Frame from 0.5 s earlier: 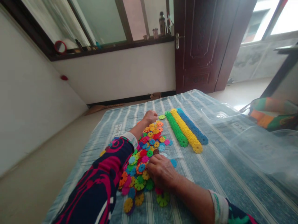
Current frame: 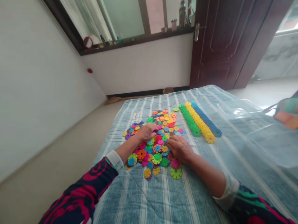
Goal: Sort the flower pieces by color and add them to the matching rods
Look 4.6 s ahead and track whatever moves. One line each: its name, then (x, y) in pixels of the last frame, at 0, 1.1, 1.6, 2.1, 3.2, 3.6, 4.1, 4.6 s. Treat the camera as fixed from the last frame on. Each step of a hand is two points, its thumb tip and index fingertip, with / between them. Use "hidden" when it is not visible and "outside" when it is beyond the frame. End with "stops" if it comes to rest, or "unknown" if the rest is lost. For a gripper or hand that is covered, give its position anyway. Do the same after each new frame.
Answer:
right hand: (168, 144)/(169, 147) (173, 141)/(171, 144) (171, 140)/(170, 143) (171, 141)/(171, 146) (149, 144)/(153, 145) (151, 141)/(154, 141) (157, 128)/(160, 126) (171, 119)/(172, 123)

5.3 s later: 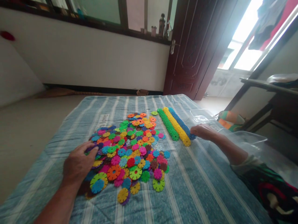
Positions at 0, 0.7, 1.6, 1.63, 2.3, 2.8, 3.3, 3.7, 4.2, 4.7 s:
blue flower piece: hidden hidden hidden hidden (132, 123) (132, 123) (133, 123) (144, 116) (188, 127) (193, 137)
right hand: (191, 132)/(193, 136) (136, 136)/(136, 134) (137, 123)/(135, 124) (136, 123)/(134, 124) (134, 125)/(132, 121) (139, 122)/(138, 124) (135, 124)/(134, 123) (147, 115)/(146, 116) (191, 128)/(187, 131) (196, 137)/(192, 137)

